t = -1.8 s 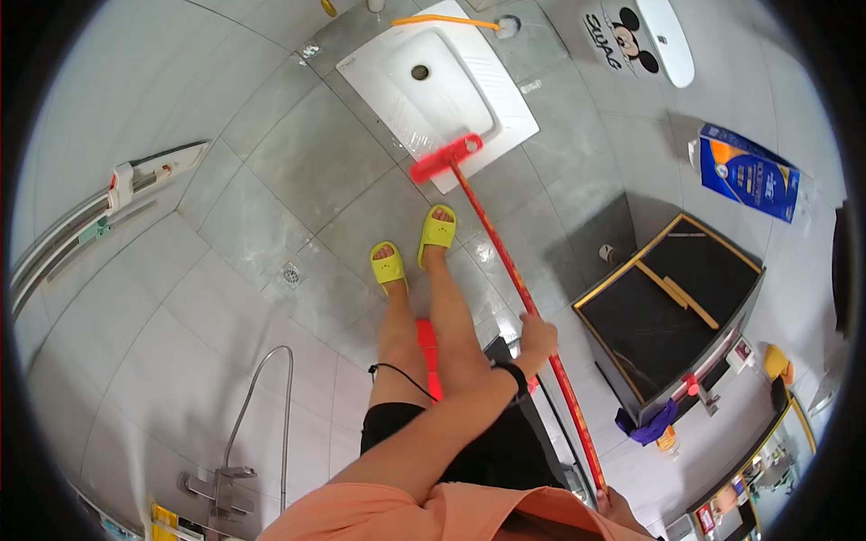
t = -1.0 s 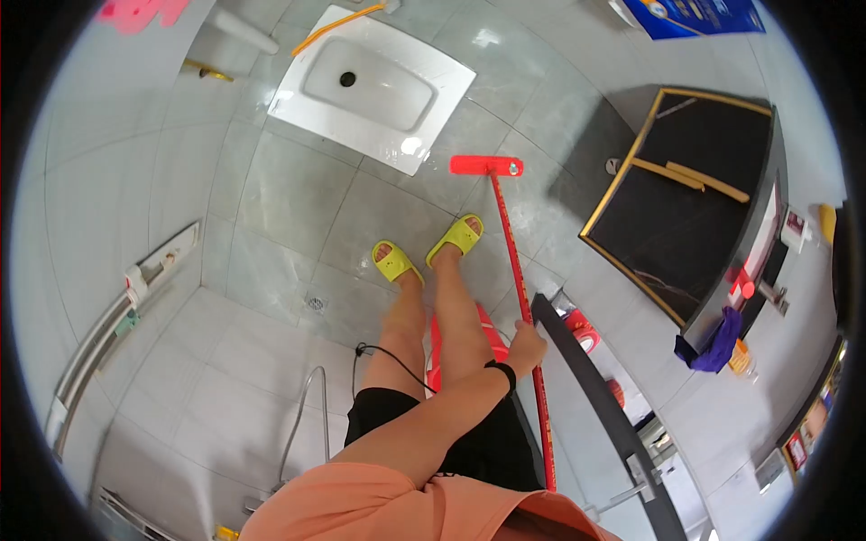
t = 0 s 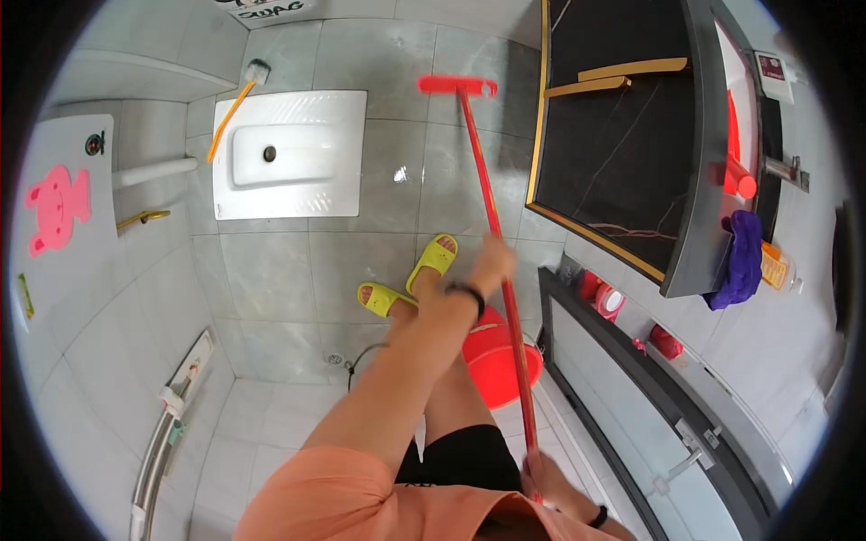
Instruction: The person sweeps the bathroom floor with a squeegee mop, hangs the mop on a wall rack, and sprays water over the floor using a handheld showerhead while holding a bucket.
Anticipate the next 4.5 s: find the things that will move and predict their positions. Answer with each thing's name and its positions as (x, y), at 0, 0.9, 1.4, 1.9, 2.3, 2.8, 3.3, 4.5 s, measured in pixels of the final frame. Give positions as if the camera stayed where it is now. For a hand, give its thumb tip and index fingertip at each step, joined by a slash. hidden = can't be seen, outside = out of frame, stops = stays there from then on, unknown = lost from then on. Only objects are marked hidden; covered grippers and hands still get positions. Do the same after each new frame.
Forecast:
red long-handled squeegee mop: (502, 264) (448, 203) (491, 290) (326, 363) (310, 368) (214, 303) (183, 166) (215, 132)
toilet brush with orange handle: (234, 108) (234, 108) (234, 108) (234, 108) (234, 108) (234, 108) (234, 114) (242, 18)
left hand: (505, 247)/(498, 240) (463, 212)/(455, 198) (516, 319)/(515, 325) (340, 338)/(343, 348) (321, 347)/(330, 349) (216, 291)/(200, 298) (212, 156)/(209, 155) (232, 15)/(228, 18)
right hand: (530, 448)/(525, 467) (553, 404)/(556, 410) (590, 495)/(594, 490) (440, 444)/(463, 432) (465, 488)/(500, 478) (247, 333)/(271, 330) (237, 19)/(243, 66) (274, 38)/(278, 67)

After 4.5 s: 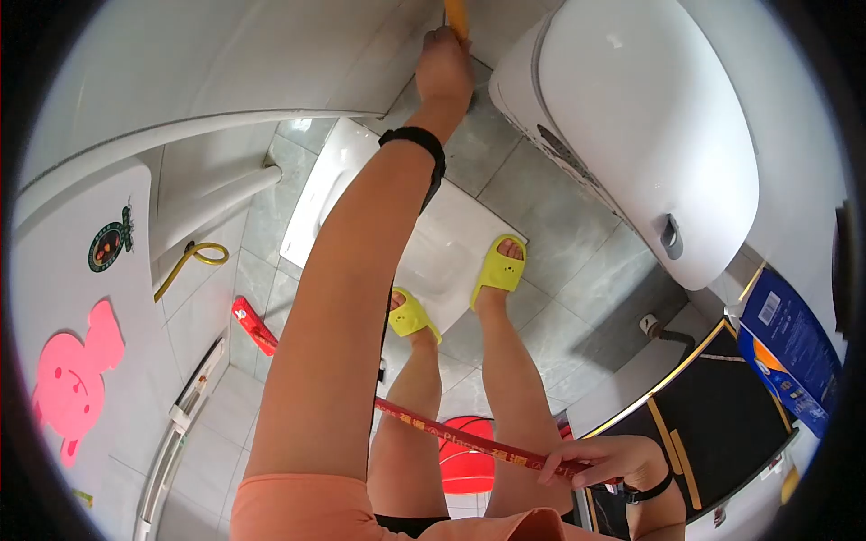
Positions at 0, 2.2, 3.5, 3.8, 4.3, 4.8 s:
red long-handled squeegee mop: (406, 417) (404, 485) (474, 484) (527, 476) (416, 531) outside
toilet brush with orange handle: (457, 30) (465, 1) stops
left hand: (464, 41)/(453, 38) (404, 463)/(396, 455) (463, 487)/(468, 479) (523, 452)/(525, 445) (411, 507)/(412, 495) outside
right hand: (573, 478)/(546, 476) outside unknown

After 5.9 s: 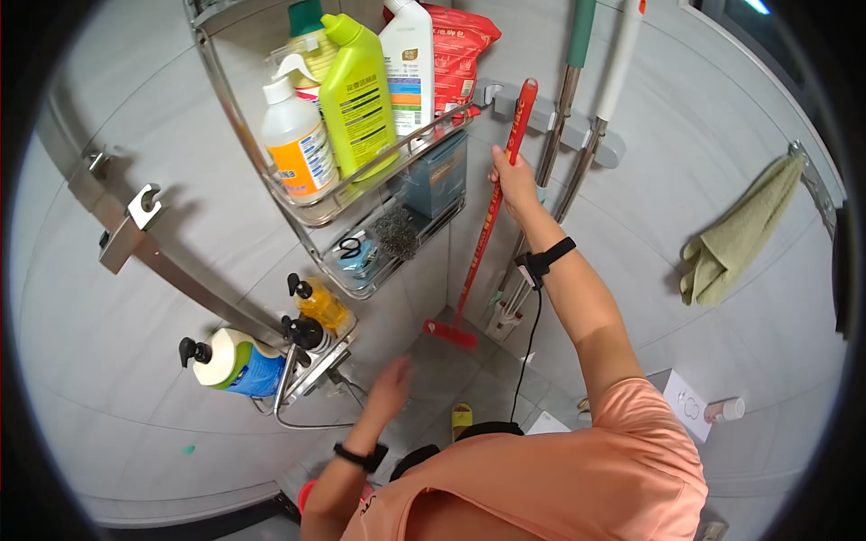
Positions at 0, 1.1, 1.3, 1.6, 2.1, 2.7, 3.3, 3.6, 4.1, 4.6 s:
red long-handled squeegee mop: (492, 216) (516, 154) (517, 156) (499, 211) (487, 214) stops
square chrome handheld showerhead: (288, 372) (288, 372) (288, 372) (288, 372) (288, 372) (288, 372) (285, 357) (285, 388) (440, 440) (468, 377)
left hand: (409, 369)/(407, 356) (524, 143)/(514, 143) (525, 142)/(514, 142) (523, 153)/(511, 141) (475, 321)/(476, 312) (290, 443)/(291, 435) (252, 467)/(253, 461) (262, 460)/(266, 455) (323, 404)/(327, 396) (320, 460)/(323, 455)
right hand: (492, 147)/(495, 158) (525, 155)/(525, 148) (521, 174)/(525, 164) (548, 286)/(547, 277) (551, 384)/(549, 381) (351, 395)/(348, 390) (281, 364)/(294, 351) (270, 392)/(279, 378) (434, 443)/(422, 441) (476, 375)/(453, 378)

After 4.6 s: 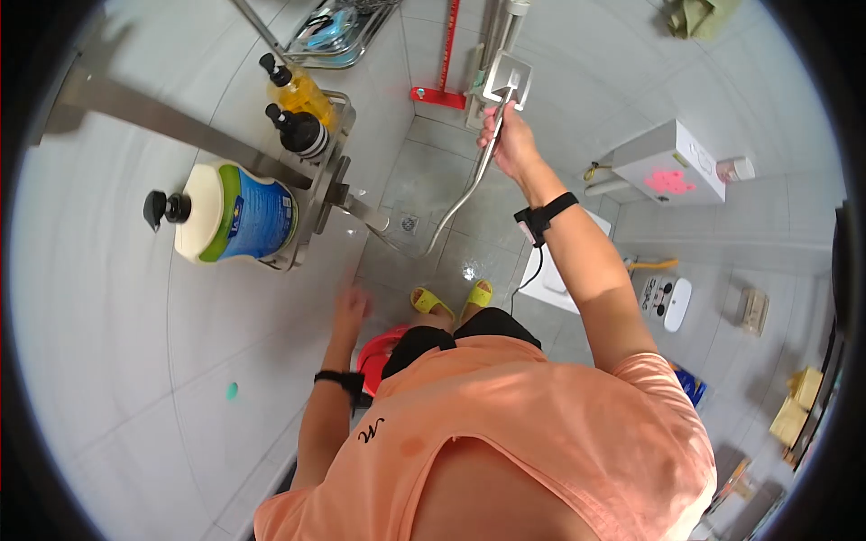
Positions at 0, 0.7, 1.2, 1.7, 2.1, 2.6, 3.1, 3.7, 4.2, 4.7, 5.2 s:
square chrome handheld showerhead: (505, 101) (446, 37) (436, 46) (432, 47) (470, 58) (459, 59) (460, 64) (435, 81) (438, 91) (447, 101) (472, 78)
left hand: (363, 296)/(364, 290) (321, 368)/(317, 364) (309, 351)/(307, 347) (306, 341)/(304, 337) (306, 340)/(305, 336) (306, 341)/(305, 336) (306, 345)/(305, 341) stops
right hand: (512, 98)/(487, 110) (452, 33)/(435, 49) (439, 40)/(422, 55) (436, 45)/(419, 57) (474, 57)/(456, 69) (464, 54)/(451, 71) (466, 60)/(453, 77) (442, 78)/(431, 95) (445, 86)/(436, 105) (452, 93)/(451, 115) (474, 73)/(473, 93)

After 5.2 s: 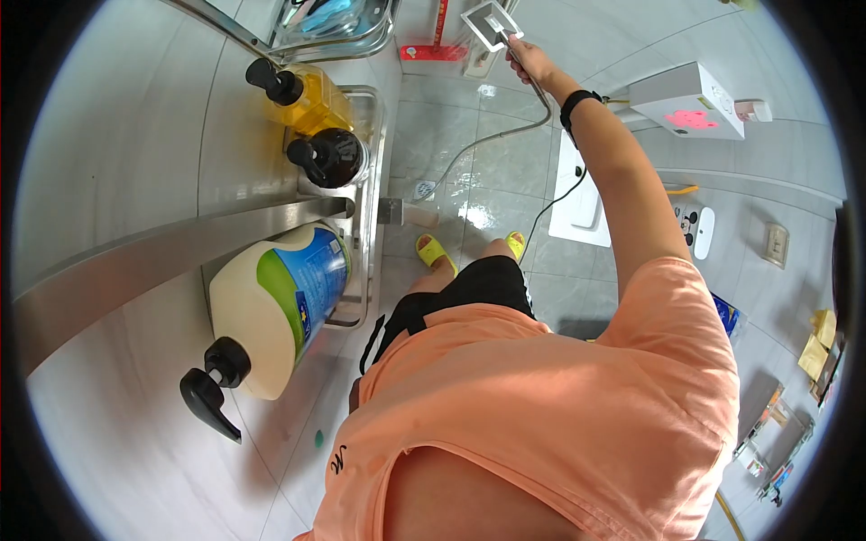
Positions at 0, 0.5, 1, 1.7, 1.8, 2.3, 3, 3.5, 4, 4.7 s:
square chrome handheld showerhead: (502, 37) (490, 89) (524, 135) (427, 95) (426, 90) (462, 72) (542, 71) (574, 75) (618, 93) (672, 133)
left hand: (371, 369)/(367, 363) (384, 332)/(383, 324) (533, 197)/(516, 175) (444, 130)/(439, 133) (439, 122)/(434, 125) (475, 103)/(466, 103) (545, 107)/(540, 111) (575, 112)/(570, 113) (617, 129)/(612, 129) (660, 164)/(656, 160)
right hand: (507, 32)/(507, 55) (490, 89)/(482, 99) (526, 137)/(509, 142) (642, 304)/(632, 302) (634, 339)/(625, 337) (594, 376)/(582, 373) (588, 390)/(578, 384) (579, 394)/(572, 389) (567, 408)/(560, 402) (557, 413)/(551, 408)

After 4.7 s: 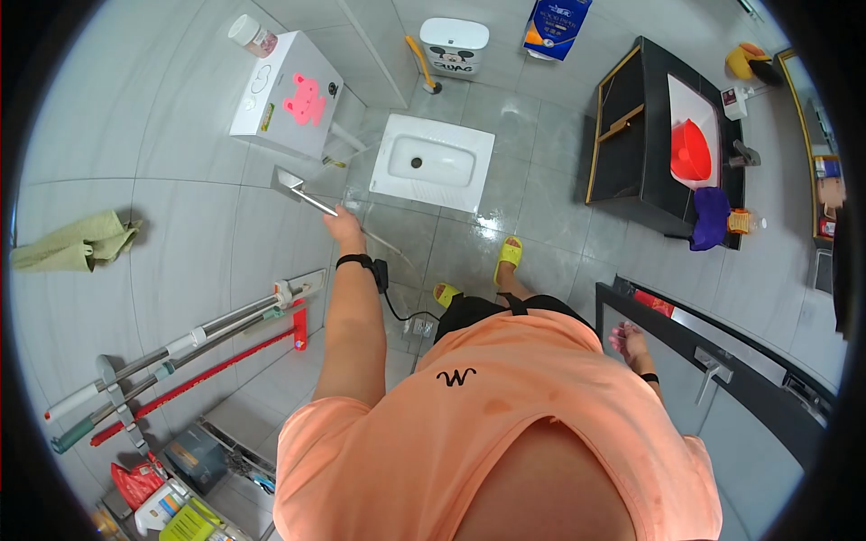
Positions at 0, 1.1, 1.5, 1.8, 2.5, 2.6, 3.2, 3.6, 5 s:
square chrome handheld showerhead: (300, 193) (312, 119) (344, 104) (363, 98) (413, 98) (417, 104) (414, 238) (327, 318) (350, 291)
left hand: (339, 202)/(338, 203) (342, 147)/(338, 150) (365, 131)/(360, 134) (382, 129)/(375, 133) (409, 138)/(400, 137) (411, 146)/(403, 144) (417, 273)/(409, 272) (359, 320)/(360, 324) (378, 299)/(376, 304)
right hand: (627, 318)/(619, 320) (623, 325)/(615, 328) (626, 326)/(618, 329) (628, 326)/(620, 329) (625, 324)/(617, 326) (624, 323)/(617, 326) (620, 322)/(612, 325) (620, 300)/(614, 304) (609, 310)/(603, 313)

